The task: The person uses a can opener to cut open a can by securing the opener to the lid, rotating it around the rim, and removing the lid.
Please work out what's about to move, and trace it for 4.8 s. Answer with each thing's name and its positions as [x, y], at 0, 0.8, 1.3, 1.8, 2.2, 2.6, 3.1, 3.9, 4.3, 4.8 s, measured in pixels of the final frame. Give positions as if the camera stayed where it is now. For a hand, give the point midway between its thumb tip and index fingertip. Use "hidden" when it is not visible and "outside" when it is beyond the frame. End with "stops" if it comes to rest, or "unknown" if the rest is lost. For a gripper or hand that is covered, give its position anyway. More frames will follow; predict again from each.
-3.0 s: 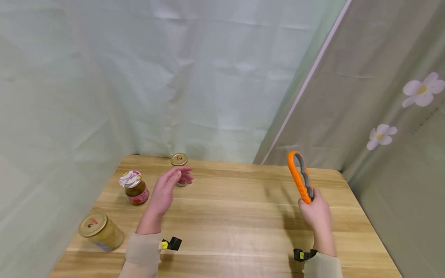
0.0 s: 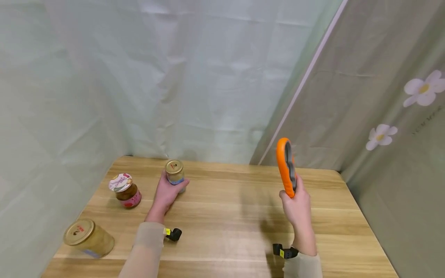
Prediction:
orange and grey jar opener: [286, 168] [283, 168] [281, 169] [261, 173] [244, 182] [234, 190] [232, 193] [226, 188] [227, 189] [229, 195]
small glass jar with blue label: [176, 177] [176, 177] [178, 177] [203, 182] [222, 196] [229, 202] [232, 204] [227, 201] [228, 202] [232, 208]
small gold metal lid: [174, 167] [174, 167] [176, 165] [203, 170] [226, 186] [234, 191] [237, 194] [231, 189] [232, 190] [235, 195]
left hand: [173, 173] [175, 176] [178, 176] [203, 184] [223, 200] [228, 207] [231, 208] [229, 201] [230, 202] [236, 210]
right hand: [280, 183] [279, 182] [277, 182] [266, 184] [254, 190] [248, 195] [248, 197] [241, 197] [241, 197] [245, 198]

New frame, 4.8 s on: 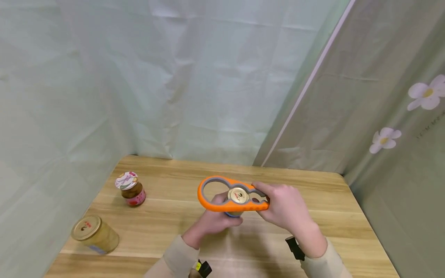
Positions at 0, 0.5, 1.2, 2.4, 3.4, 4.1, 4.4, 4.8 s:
orange and grey jar opener: [233, 195] [235, 201] [258, 198] [293, 185] [291, 186] [288, 188] stops
small glass jar with blue label: [235, 208] [235, 212] [234, 213] [248, 180] [260, 175] stops
small gold metal lid: [238, 195] [241, 201] [262, 200] [296, 188] [294, 189] [291, 191] stops
left hand: [239, 210] [241, 214] [236, 225] [245, 179] [256, 176] [255, 178] [254, 178] [251, 175]
right hand: [248, 198] [250, 201] [268, 201] [299, 196] [297, 197] stops

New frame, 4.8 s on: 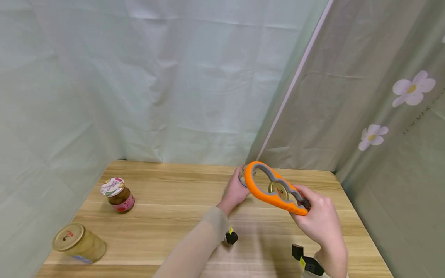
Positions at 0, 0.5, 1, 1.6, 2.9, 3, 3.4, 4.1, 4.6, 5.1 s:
orange and grey jar opener: [275, 188] [275, 188] [275, 189] [272, 190] [249, 198] [247, 199] [243, 204] [240, 209] [240, 212] [246, 209]
small gold metal lid: [278, 192] [278, 191] [278, 191] [275, 192] [252, 199] [251, 200] [247, 205] [245, 209] [244, 212] [243, 213]
left hand: [243, 176] [241, 177] [239, 178] [236, 177] [231, 201] [233, 202] [236, 203] [238, 206] [236, 207] [236, 212]
right hand: [285, 199] [284, 199] [284, 200] [281, 200] [259, 201] [257, 202] [255, 205] [250, 208] [249, 210] [253, 207]

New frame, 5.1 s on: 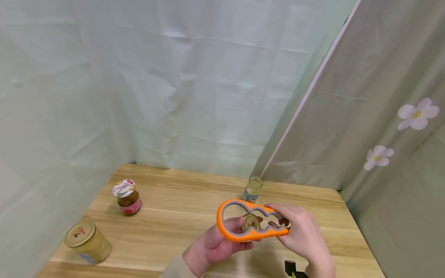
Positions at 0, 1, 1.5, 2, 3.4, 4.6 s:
orange and grey jar opener: [252, 220] [257, 217] [259, 217] [267, 213] [272, 208] [281, 206]
small gold metal lid: [250, 223] [248, 219] [251, 221] [249, 216] [242, 219] [246, 216]
right hand: [260, 218] [265, 215] [268, 214] [276, 213] [282, 212] [290, 211]

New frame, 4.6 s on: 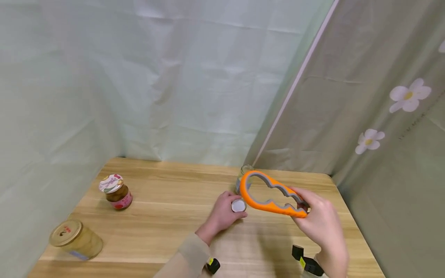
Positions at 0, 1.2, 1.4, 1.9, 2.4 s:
orange and grey jar opener: [273, 194] [269, 195] [263, 198] [267, 196] [263, 198]
left hand: [237, 208] [235, 208] [236, 205] [222, 194] [196, 184]
right hand: [282, 199] [280, 197] [272, 201] stops

